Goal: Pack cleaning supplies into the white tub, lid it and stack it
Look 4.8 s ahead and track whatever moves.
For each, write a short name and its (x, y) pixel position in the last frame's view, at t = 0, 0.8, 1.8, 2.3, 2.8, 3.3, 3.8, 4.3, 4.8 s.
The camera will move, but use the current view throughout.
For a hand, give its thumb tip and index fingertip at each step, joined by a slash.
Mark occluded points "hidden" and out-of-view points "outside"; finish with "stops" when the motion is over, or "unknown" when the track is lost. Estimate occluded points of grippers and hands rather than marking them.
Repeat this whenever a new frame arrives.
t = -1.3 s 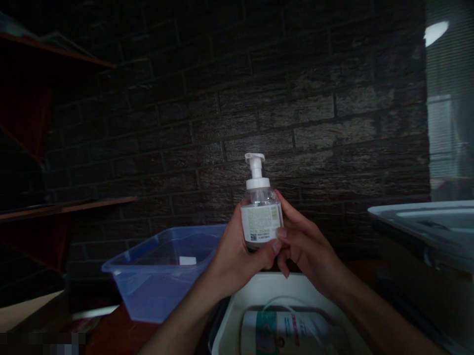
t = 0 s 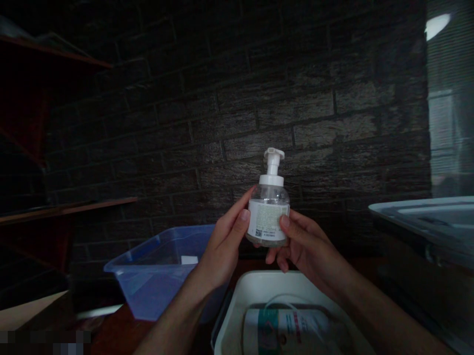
clear pump bottle with white label: (269, 210) (259, 211) (260, 208) (264, 215) (257, 214) (260, 218) (266, 220) (269, 223) (272, 233)
left hand: (252, 211)/(258, 192) (269, 220)/(264, 205) (260, 213)/(257, 202) (280, 221)/(262, 199) (259, 210)/(260, 202) (280, 229)/(267, 209) (286, 239)/(269, 201) (287, 241)/(276, 205) (292, 253)/(293, 222)
right hand: (280, 217)/(263, 216) (265, 240)/(269, 197) (263, 241)/(261, 210) (263, 241)/(272, 205) (260, 245)/(269, 203) (258, 251)/(266, 208) (270, 244)/(269, 207) (268, 244)/(267, 206) (273, 243)/(276, 196)

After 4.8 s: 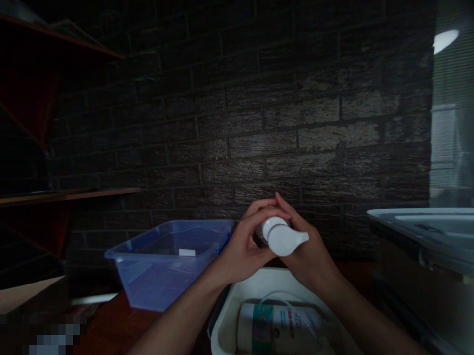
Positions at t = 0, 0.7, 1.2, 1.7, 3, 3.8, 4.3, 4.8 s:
clear pump bottle with white label: (273, 230) (278, 234) (272, 222) (271, 220) (268, 223) (269, 228) stops
left hand: (291, 250)/(294, 220) (288, 260)/(296, 221) (286, 235)/(282, 204) (273, 220)/(273, 197) (279, 223)/(274, 206) (283, 227)/(279, 210) (284, 230)/(280, 216) (284, 236)/(281, 216)
right hand: (273, 240)/(278, 195) (277, 231)/(284, 193) (269, 244)/(279, 195) (265, 243)/(271, 203) (260, 250)/(266, 209) (260, 255)/(261, 224) (255, 260)/(258, 228) (256, 258)/(258, 230)

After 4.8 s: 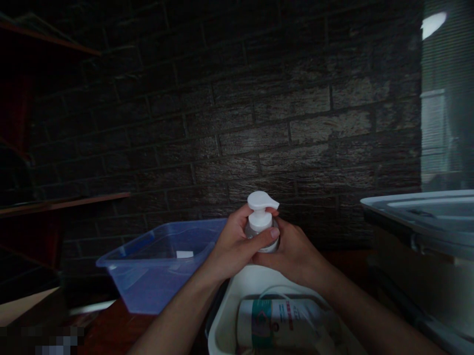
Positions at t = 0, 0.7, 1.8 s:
left hand: (277, 231)/(274, 212) (260, 219)/(271, 208) (257, 207)/(256, 196)

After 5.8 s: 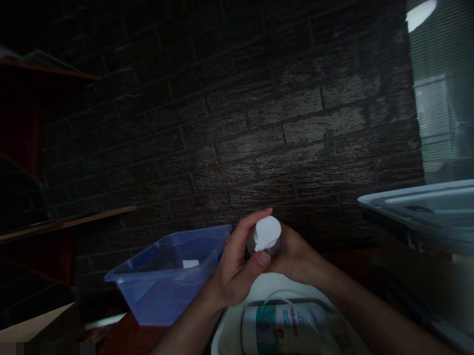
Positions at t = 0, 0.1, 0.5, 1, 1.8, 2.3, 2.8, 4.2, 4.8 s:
clear pump bottle with white label: (264, 240) (262, 233) (256, 231) (256, 227) (251, 218) (245, 211) (268, 240) (279, 329) (275, 342)
left hand: (267, 255)/(267, 211) (255, 237)/(255, 201) (240, 210)/(231, 184) (251, 212)/(249, 195) (238, 199)/(254, 205) (247, 208)/(249, 204) (269, 256)/(274, 233) unknown

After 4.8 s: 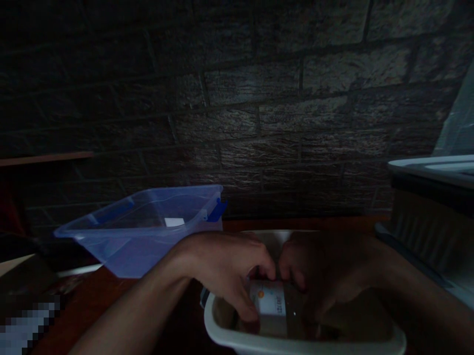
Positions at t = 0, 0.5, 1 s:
right hand: (316, 344)/(301, 301) (317, 348)/(299, 299) (269, 254)/(289, 262)

